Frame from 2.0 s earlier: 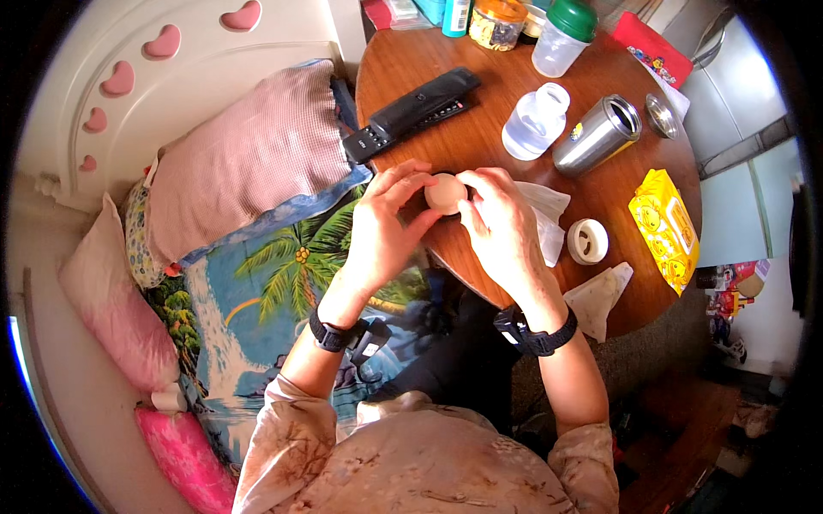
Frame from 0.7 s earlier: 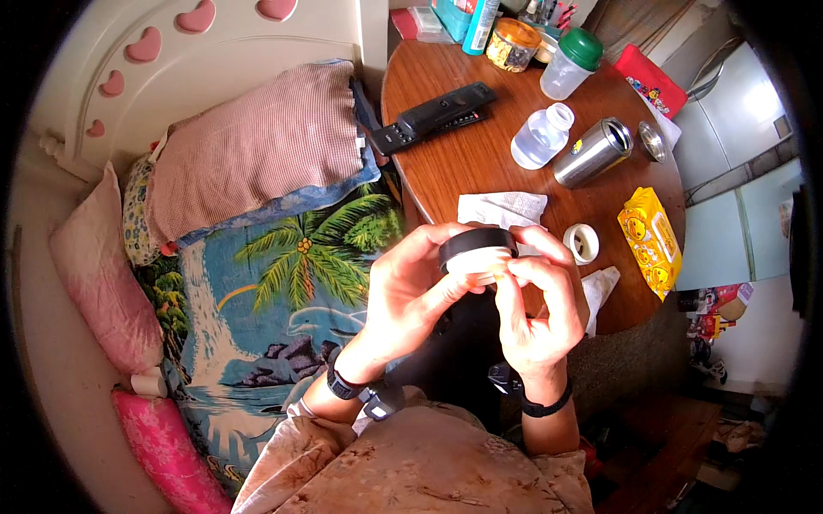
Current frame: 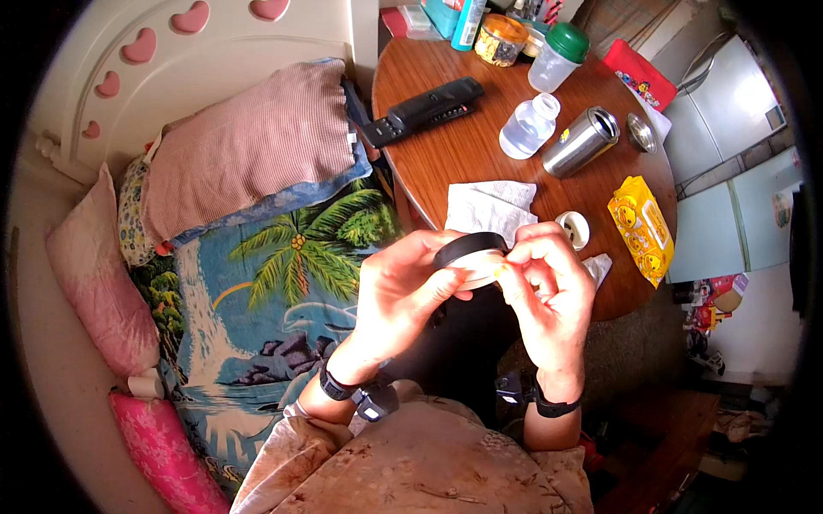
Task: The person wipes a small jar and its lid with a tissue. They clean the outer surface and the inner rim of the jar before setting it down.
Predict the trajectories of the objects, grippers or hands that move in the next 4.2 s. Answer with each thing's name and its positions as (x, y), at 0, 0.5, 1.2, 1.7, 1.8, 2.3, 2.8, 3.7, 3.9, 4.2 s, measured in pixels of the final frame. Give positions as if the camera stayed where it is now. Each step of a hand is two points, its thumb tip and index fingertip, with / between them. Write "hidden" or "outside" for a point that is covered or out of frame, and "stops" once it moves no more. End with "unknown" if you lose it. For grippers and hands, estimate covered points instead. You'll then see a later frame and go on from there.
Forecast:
black-rimmed lid with white center: (471, 260) (471, 263) (480, 273) (485, 266) (488, 256) (494, 226) (502, 242) (508, 280) stops
left hand: (462, 267)/(465, 232) (467, 279)/(465, 236) (481, 272)/(489, 245) (493, 262)/(473, 221) (490, 250)/(464, 212) (474, 245)/(455, 247) (477, 245)/(464, 246) (489, 279)/(479, 242) (489, 288)/(478, 247) (497, 295)/(489, 252)
right hand: (502, 262)/(511, 257) (501, 264)/(509, 225) (498, 289)/(498, 240) (500, 269)/(498, 253) (506, 255)/(503, 243) (504, 245)/(515, 229) (524, 253)/(519, 240) (513, 302)/(532, 271) stops

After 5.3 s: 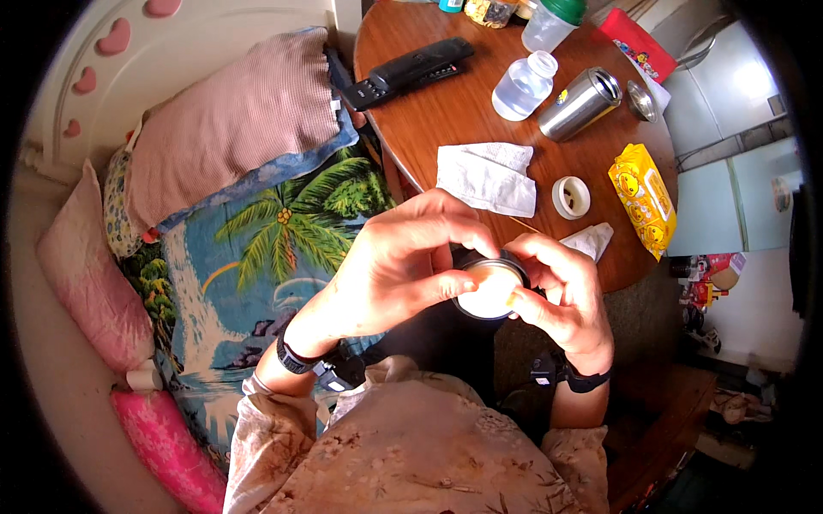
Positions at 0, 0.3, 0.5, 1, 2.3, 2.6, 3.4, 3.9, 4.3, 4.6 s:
black-rimmed lid with white center: (490, 287) (491, 286) (491, 286) (488, 295) (492, 271) (489, 262) (478, 257) (477, 266) (487, 258) (477, 266)
left hand: (480, 287)/(487, 245) (473, 283)/(489, 265) (471, 278)/(478, 265) (458, 277)/(464, 271) (469, 300)/(464, 237) (468, 290)/(463, 228) (458, 269)/(470, 249) (461, 293)/(471, 244) (451, 266)/(453, 239) (448, 266)/(440, 248)
right hand: (506, 291)/(502, 258) (496, 296)/(508, 269) (493, 295)/(506, 269) (492, 303)/(498, 277) (521, 271)/(492, 242) (519, 267)/(485, 245) (525, 251)/(484, 227) (507, 272)/(490, 248) (487, 280)/(505, 255) (473, 290)/(495, 263)

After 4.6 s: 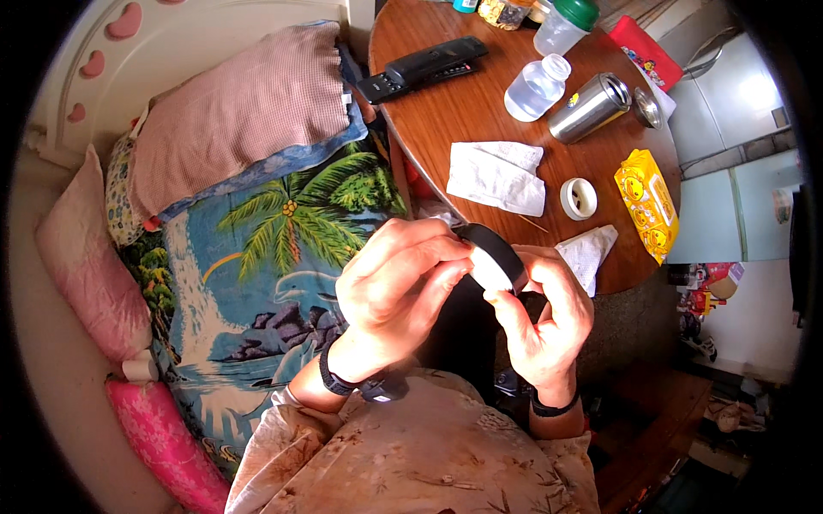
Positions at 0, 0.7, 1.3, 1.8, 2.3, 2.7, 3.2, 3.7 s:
black-rimmed lid with white center: (491, 260) (487, 278) (493, 293) (495, 277) (498, 274) (505, 263) (509, 244) (511, 247)
left hand: (462, 259)/(457, 240) (460, 268)/(450, 258) (477, 304)/(478, 271) (491, 307)/(490, 253) (488, 300)/(492, 242) (497, 294)/(494, 235) (502, 278)/(501, 213) (488, 262)/(493, 208)
right hand: (486, 283)/(509, 257) (493, 294)/(505, 260) (498, 296)/(492, 268) (537, 252)/(489, 255) (534, 245)/(499, 247) (534, 241)/(497, 240) (554, 228)/(503, 213) (554, 252)/(504, 211)

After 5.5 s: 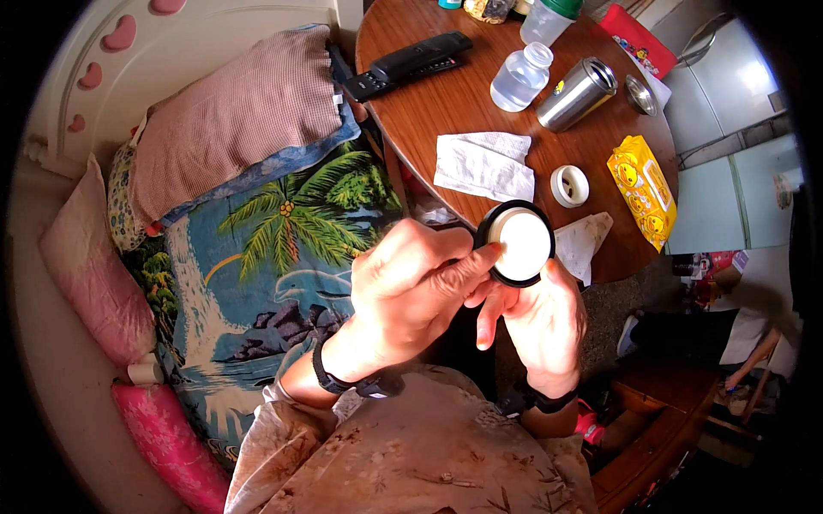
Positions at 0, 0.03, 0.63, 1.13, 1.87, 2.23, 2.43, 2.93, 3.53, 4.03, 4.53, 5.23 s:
black-rimmed lid with white center: (516, 243) (516, 244) (515, 259) (454, 251) (538, 250) (544, 254) (542, 252) (540, 253) (535, 247) (530, 249) (529, 238) (534, 255)
crumpled white tissue: (581, 243) (581, 243) (581, 243) (573, 248) (586, 260) (584, 276) (572, 276) (576, 273) (552, 292) (550, 280) (516, 305) (561, 327)
left hand: (471, 273)/(494, 246) (470, 275)/(494, 249) (457, 234)/(468, 230) (452, 229)/(462, 227) (535, 237)/(545, 236) (548, 246)/(549, 238) (546, 246)/(544, 238) (549, 263)/(537, 237) (538, 254)/(531, 234) (537, 260)/(526, 241) (523, 234)/(536, 229) (528, 250)/(537, 232)
right hand: (562, 247)/(488, 236) (562, 248)/(489, 237) (520, 260)/(484, 272) (595, 258)/(601, 251) (588, 268)/(606, 263) (583, 258)/(589, 240) (570, 268)/(576, 251) (571, 256)/(577, 242) (556, 275)/(567, 265) (559, 262)/(566, 252) (526, 289)/(531, 280) (586, 298)/(589, 279)

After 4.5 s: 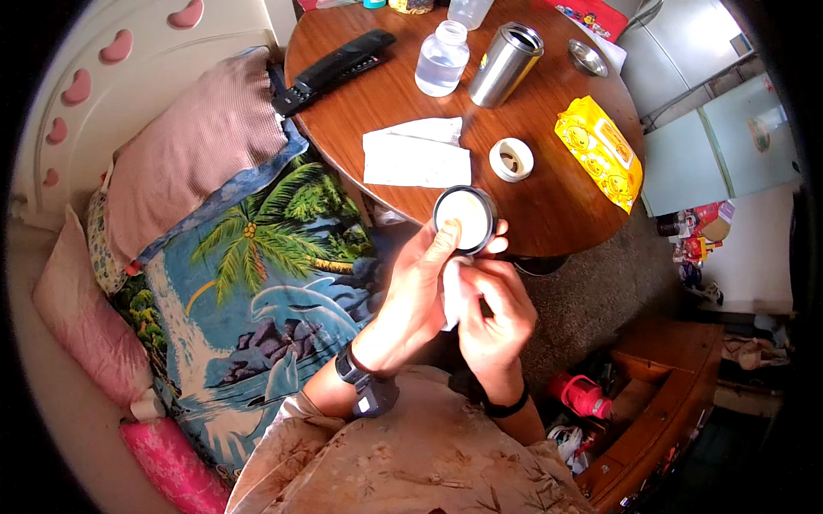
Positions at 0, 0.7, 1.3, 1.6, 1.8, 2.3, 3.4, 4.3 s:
black-rimmed lid with white center: (464, 220) (468, 236) (388, 175) (354, 137) stops
small white jar-like cup: (511, 159) (511, 159) (511, 159) (511, 159) (511, 159) (514, 151) (445, 238) (428, 276)
crumpled white tissue: (454, 290) (506, 308) (550, 288) (586, 206) (559, 191) (591, 191) (566, 204) (479, 295)
left hand: (451, 216)/(472, 209) (454, 232)/(470, 212) (389, 174)/(375, 148) (349, 128)/(341, 117) (347, 129)/(339, 111) (409, 179)/(404, 137) (418, 246)/(489, 205) (411, 259)/(464, 254)
right hand: (471, 273)/(471, 262) (535, 272)/(536, 252) (573, 262)/(577, 247) (590, 186)/(590, 170) (560, 173)/(557, 160) (513, 178)/(517, 124) (566, 176)/(568, 165) (498, 263)/(484, 240)

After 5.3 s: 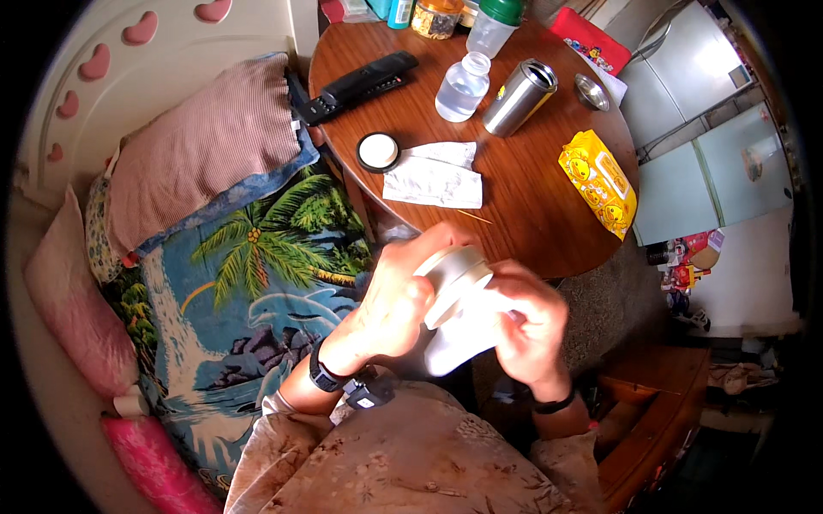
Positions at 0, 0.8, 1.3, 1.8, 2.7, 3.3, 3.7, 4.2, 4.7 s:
small white jar-like cup: (454, 280) (450, 289) (466, 294) (462, 303) (454, 297) (455, 300) (462, 301) (454, 306) (463, 304)
crumpled white tissue: (465, 330) (476, 322) (484, 319) (487, 317) (474, 316) (477, 323) (481, 321) (476, 324) (485, 322)
left hand: (425, 276)/(470, 251) (412, 294)/(471, 255) (460, 298)/(484, 261) (469, 271)/(477, 283) (462, 252)/(467, 273) (453, 251)/(473, 274) (467, 255)/(480, 282) (461, 255)/(472, 283) (463, 269)/(480, 285)
right hand: (479, 298)/(477, 284) (500, 291)/(499, 275) (502, 290)/(507, 281) (492, 294)/(493, 284) (481, 291)/(484, 282) (493, 284)/(494, 276) (488, 284)/(491, 276) stops

